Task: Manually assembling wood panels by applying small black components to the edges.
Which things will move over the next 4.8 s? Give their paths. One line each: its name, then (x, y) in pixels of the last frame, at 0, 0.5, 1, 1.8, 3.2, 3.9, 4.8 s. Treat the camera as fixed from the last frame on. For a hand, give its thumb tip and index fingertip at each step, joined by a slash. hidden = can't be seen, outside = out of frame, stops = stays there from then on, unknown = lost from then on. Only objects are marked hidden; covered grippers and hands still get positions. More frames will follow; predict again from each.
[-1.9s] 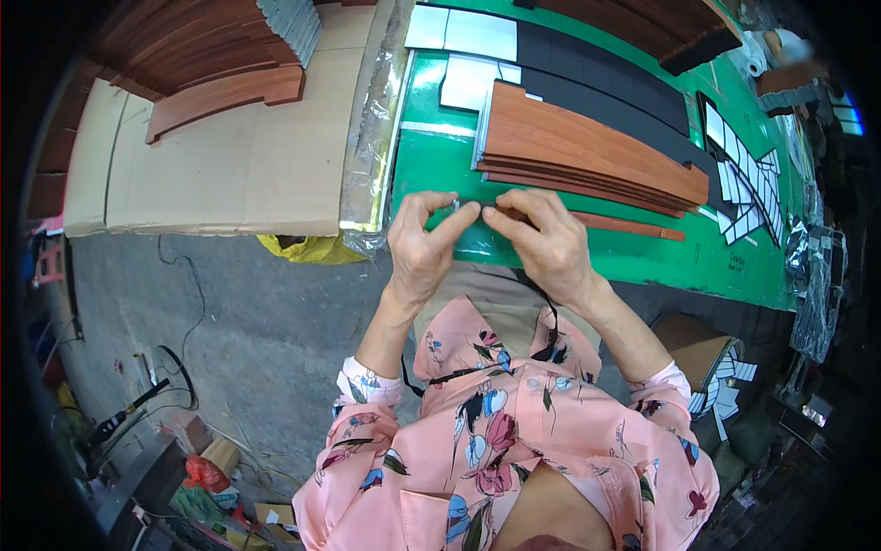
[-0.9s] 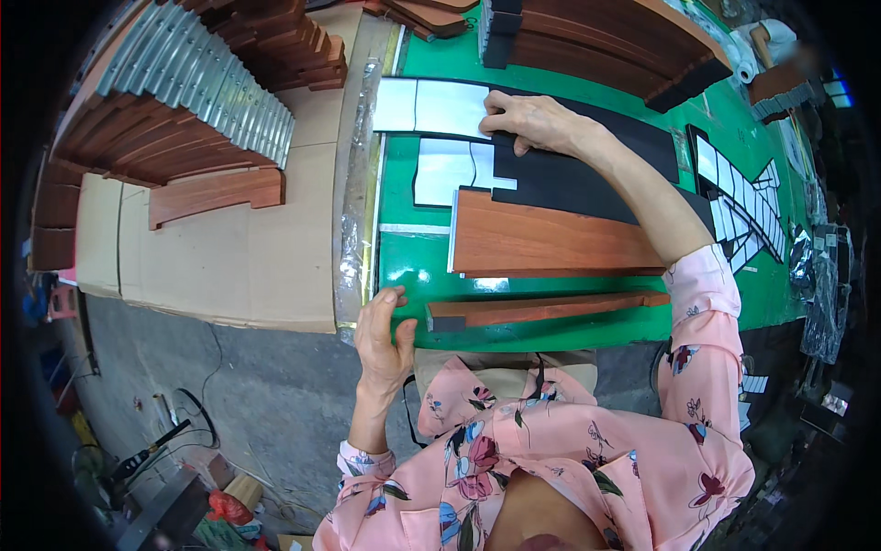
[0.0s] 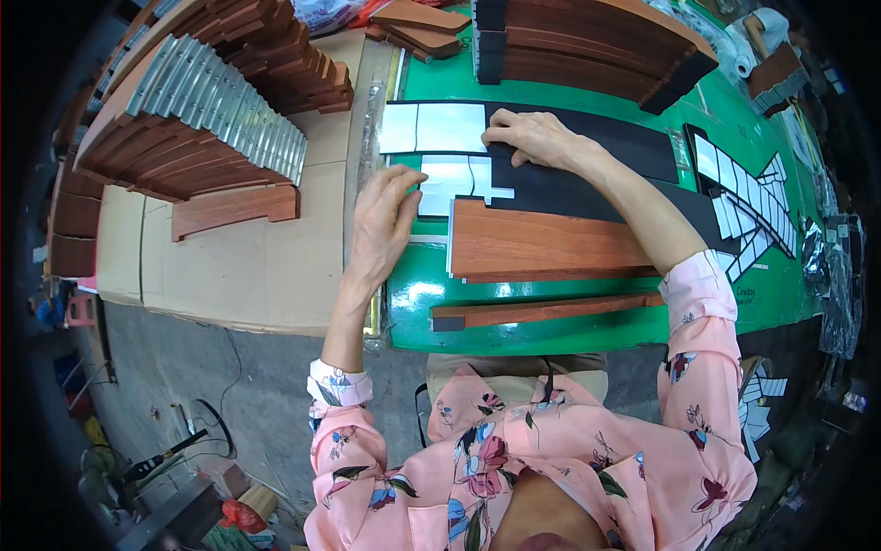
small black foam pad: hidden (517, 139) (662, 141) (651, 296) (647, 298) (661, 299) (656, 298)
left hand: (415, 198)/(417, 179) (367, 269)/(368, 255) (584, 338)/(606, 328) (633, 307)/(635, 292) (635, 307)/(637, 292) (638, 308)/(651, 293) (640, 307)/(649, 297)
right hand: (517, 160)/(489, 141) (508, 156)/(513, 132) (669, 141)/(662, 117) (657, 306)/(660, 291) (654, 308)/(656, 295) (666, 304)/(671, 284) (661, 306)/(665, 291)

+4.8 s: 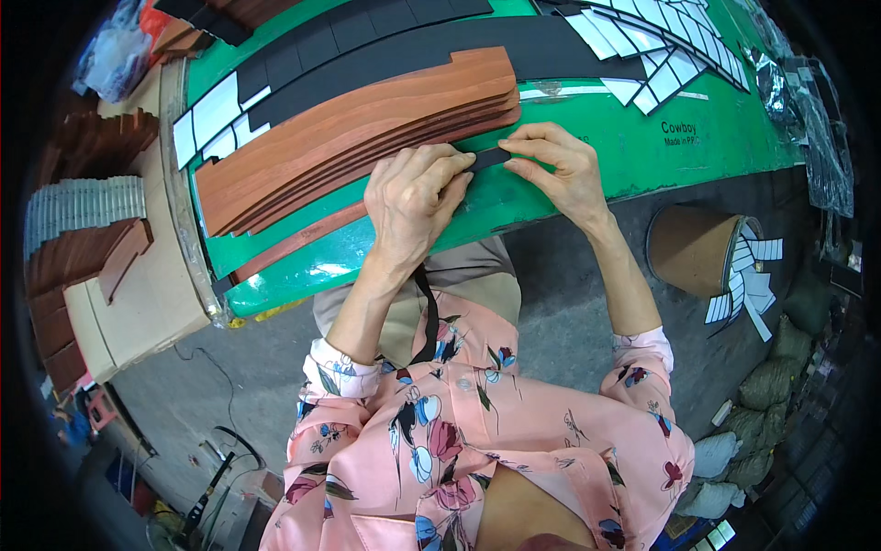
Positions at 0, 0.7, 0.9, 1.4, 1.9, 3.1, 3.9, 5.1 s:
notched reddish wood panel: (352, 215) (352, 215) (352, 214) (354, 218) (353, 219) (348, 220) (328, 159) (277, 157)
stack of reddish wood panels: (355, 138) (355, 138) (355, 138) (355, 138) (355, 138) (355, 138) hidden (307, 172)
small black foam pad: (223, 285) (223, 285) (223, 285) (229, 295) (231, 299) (227, 303) (190, 209) hidden
small black foam pad: (489, 158) (483, 159) (483, 159) (484, 156) (482, 155) (474, 151) (502, 74) hidden
left hand: (465, 178)/(465, 161) (461, 177)/(454, 161) (459, 176)/(453, 160) (462, 174)/(457, 161) (461, 176)/(456, 162) (450, 188)/(475, 157) (223, 246)/(200, 228) (238, 157)/(231, 146)
right hand: (509, 167)/(505, 145) (509, 163)/(502, 141) (509, 164)/(501, 143) (505, 163)/(497, 138) (501, 153)/(498, 140) (493, 139)/(492, 131) (551, 90)/(556, 65) (287, 126)/(281, 113)

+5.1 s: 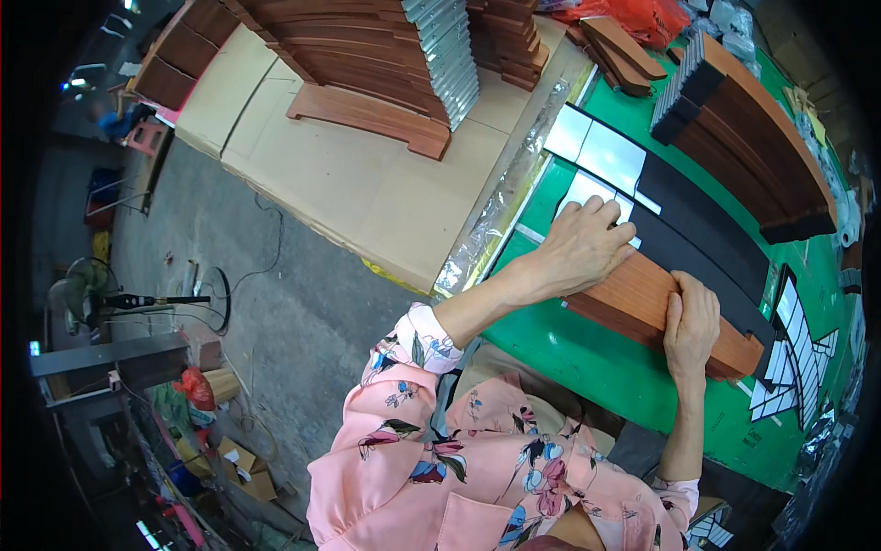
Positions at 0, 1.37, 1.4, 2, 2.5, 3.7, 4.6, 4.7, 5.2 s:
notched reddish wood panel: (647, 293) (679, 295) stops
notched reddish wood panel: hidden (554, 353) (560, 356) (620, 363) (654, 383) (602, 345) (623, 361) (622, 369) (626, 370)
stack of reddish wood panels: (641, 317) (665, 318) stops
small black foam pad: hidden hidden hidden hidden hidden (740, 382) (705, 403) (707, 405) (707, 417)
left hand: (627, 255)/(625, 235) (575, 394)/(603, 385) (588, 400)/(619, 391) (540, 329)/(543, 298) (585, 357)/(593, 333) (505, 301)/(510, 274) (477, 268)/(486, 280) (488, 295)/(486, 292) (501, 309)/(500, 280)
right hand: (676, 293)/(678, 278) (612, 403)/(617, 379) (626, 405)/(630, 384) (685, 411)/(690, 402) (665, 209)/(666, 200) (735, 391)/(731, 372) (703, 412)/(700, 395) (702, 414)/(700, 398) (703, 426)/(702, 409)

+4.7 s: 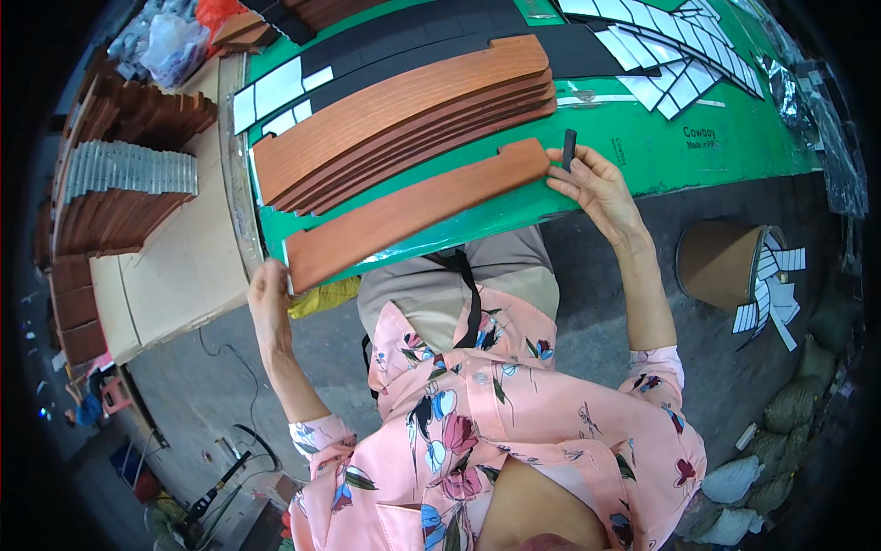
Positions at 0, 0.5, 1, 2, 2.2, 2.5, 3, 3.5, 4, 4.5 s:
notched reddish wood panel: (416, 207) (422, 205) (412, 214) (416, 210) (417, 213) (417, 211) (417, 211) (418, 210) (411, 214) (397, 220)
small black foam pad: (569, 149) (586, 158) (560, 165) (531, 169) (532, 173) (533, 172) (535, 172) (537, 171) (536, 172) (524, 161)
left hand: (272, 264)/(283, 262) (296, 263)/(280, 246) (493, 204)/(486, 174) (517, 188)/(510, 173) (520, 189)/(510, 174) (519, 188)/(513, 168) (521, 187)/(519, 170) (523, 185)/(521, 169) (530, 190)/(538, 173) (464, 253)/(469, 243)
right hand: (571, 160)/(556, 151) (589, 169)/(573, 157) (571, 171)/(568, 153) (553, 177)/(548, 160) (553, 178)/(549, 161) (551, 179)/(548, 162) (552, 180)/(548, 164) (552, 180)/(548, 163) (559, 174)/(554, 161) (571, 158)/(563, 143)

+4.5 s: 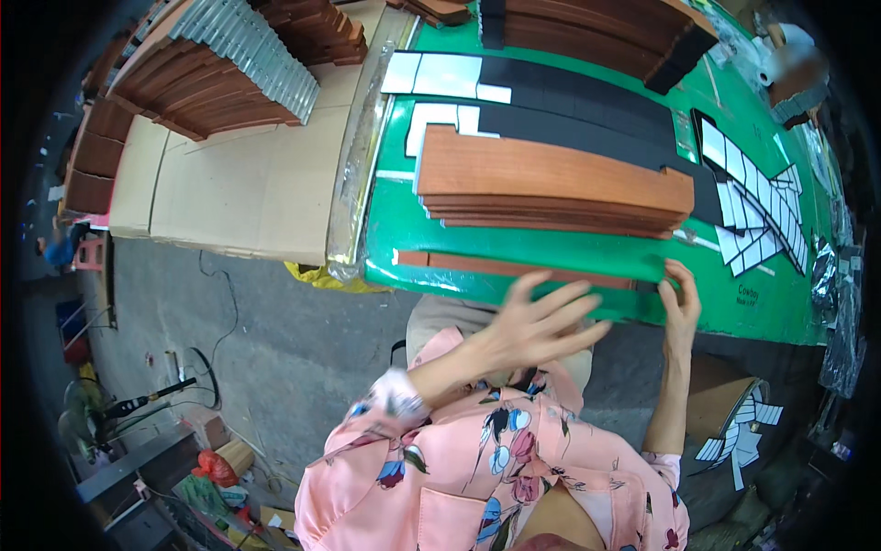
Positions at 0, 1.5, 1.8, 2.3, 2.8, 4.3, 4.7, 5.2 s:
notched reddish wood panel: (530, 273) (574, 263) (571, 272) (571, 272) (571, 272) (571, 272) (571, 272) (578, 277)
small black foam pad: hidden (517, 92) (530, 220) (495, 299) (513, 285) (485, 293) (499, 286) (493, 265)
left hand: (571, 328)/(588, 325) (477, 263)/(478, 234) (466, 271)/(447, 232) (480, 305)/(474, 300) (469, 288)/(464, 265) (475, 295)/(467, 289) (457, 287)/(453, 272) (485, 276)/(482, 252)
right hand: (668, 284)/(668, 269) (520, 99)/(534, 93) (538, 226)/(544, 215) (521, 315)/(530, 286) (531, 300)/(527, 288) (499, 306)/(501, 285) (515, 296)/(514, 282) (507, 278)/(508, 261)

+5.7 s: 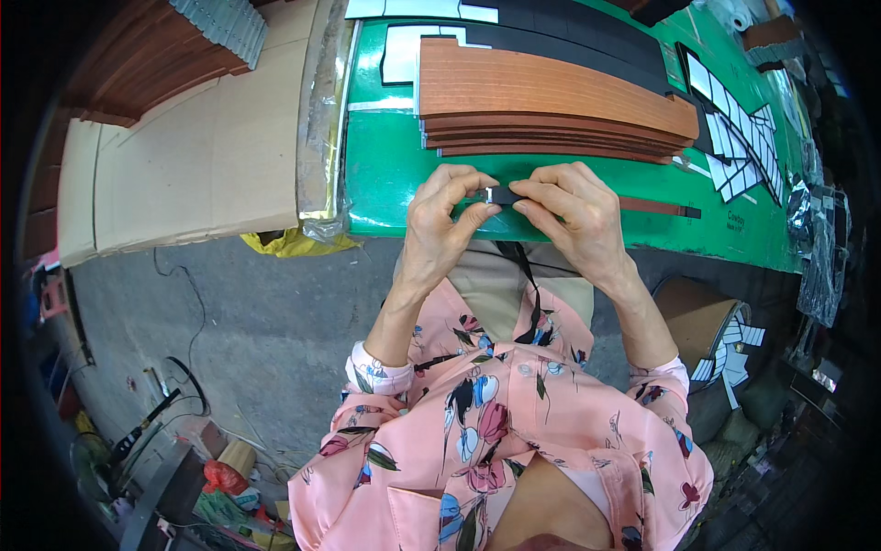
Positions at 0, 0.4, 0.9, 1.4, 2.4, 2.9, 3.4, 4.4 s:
notched reddish wood panel: (606, 200) (607, 203) (598, 205) (635, 209) (585, 105) (584, 99) (598, 117) (575, 205)
stack of reddish wood panels: (559, 118) (559, 118) (559, 118) (559, 118) (559, 118) (567, 118) (585, 131) (565, 213)
small black foam pad: (690, 212) (690, 212) (692, 213) (700, 217) (688, 107) (673, 101) (684, 114) (680, 176)
small black foam pad: (504, 196) (503, 198) (503, 194) (502, 195) (417, 36) hidden hidden hidden
left hand: (495, 210)/(487, 185) (495, 211)/(487, 186) (492, 207)/(490, 180) (480, 204)/(490, 192) (407, 76)/(378, 54) (403, 63)/(410, 93) (430, 85)/(431, 105) (417, 249)/(414, 214)
right hand: (522, 207)/(521, 188) (521, 210)/(520, 189) (558, 195)/(556, 169) (540, 215)/(533, 200) (693, 130)/(694, 118) (696, 116)/(663, 119) (704, 139)/(676, 131) (701, 210)/(671, 191)

